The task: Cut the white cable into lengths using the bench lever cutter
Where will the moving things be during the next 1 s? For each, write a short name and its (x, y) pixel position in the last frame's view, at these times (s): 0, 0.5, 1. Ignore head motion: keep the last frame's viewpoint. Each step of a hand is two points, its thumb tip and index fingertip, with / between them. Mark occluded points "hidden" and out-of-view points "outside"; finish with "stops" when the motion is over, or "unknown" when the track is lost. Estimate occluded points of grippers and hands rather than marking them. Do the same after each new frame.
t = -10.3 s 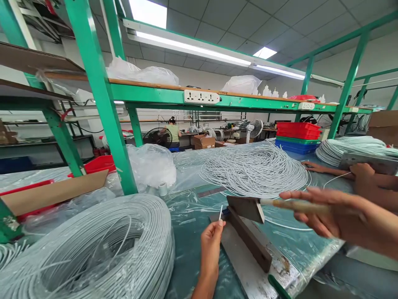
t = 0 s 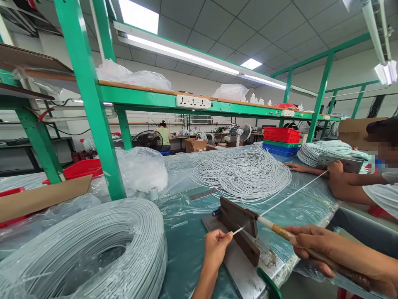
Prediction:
white cable: (234, 233) (235, 235) (216, 222)
left hand: (235, 230)/(228, 242) (237, 230)/(227, 244) (215, 221)/(219, 230)
right hand: (289, 237)/(277, 233) (301, 264)/(287, 259) (293, 228)/(273, 221)

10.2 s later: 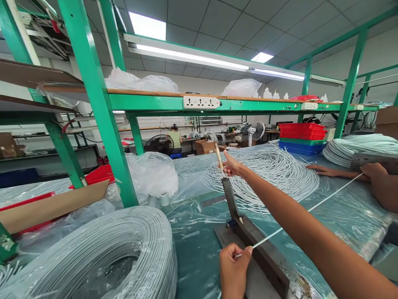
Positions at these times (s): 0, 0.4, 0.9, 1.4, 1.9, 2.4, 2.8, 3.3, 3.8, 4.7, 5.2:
bench cutter lever with wooden handle: (225, 178) (260, 190) (288, 233) (289, 235) (288, 235) (294, 242) (295, 241) (292, 242) (294, 243) (295, 248) (300, 276)
white cable: (251, 248) (252, 248) (253, 251) (252, 253) (255, 252) (260, 254) (259, 252) (258, 253) (258, 251) (259, 249) (247, 248)
left hand: (251, 244)/(241, 260) (250, 244)/(241, 261) (252, 247)/(244, 264) (248, 255)/(257, 269) (256, 246)/(246, 262) (261, 248)/(251, 264) (264, 250)/(252, 263) (259, 251)/(258, 267) (258, 249)/(255, 262) (259, 245)/(252, 260) (248, 240)/(244, 256)
right hand: (224, 151)/(218, 167) (269, 162)/(261, 184) (314, 245)/(292, 224) (313, 254)/(335, 270) (321, 266)/(312, 260) (330, 284)/(311, 264) (331, 279)/(312, 264) (331, 285)/(312, 265) (329, 284)/(309, 266) outside/(314, 279) outside

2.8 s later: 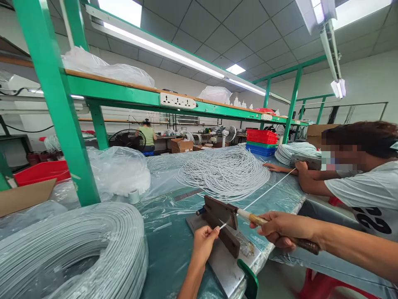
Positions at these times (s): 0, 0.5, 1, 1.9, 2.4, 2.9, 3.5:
bench cutter lever with wooden handle: (243, 213) (241, 215) (243, 216) (243, 219) (247, 241) (213, 174) (196, 172)
white cable: (220, 228) (219, 230) (220, 229) (220, 227) (211, 228) (201, 224) (193, 218)
left hand: (222, 225)/(214, 238) (220, 228)/(219, 241) (219, 227)/(217, 239) (220, 224)/(215, 237) (212, 221)/(209, 236) (205, 218)/(205, 231) (195, 216)/(202, 225)
right hand: (260, 232)/(252, 227) (260, 235)/(252, 229) (259, 236)/(251, 230) (260, 243)/(252, 237) (267, 271)/(255, 258) (227, 143)/(214, 156) (190, 160)/(190, 155)

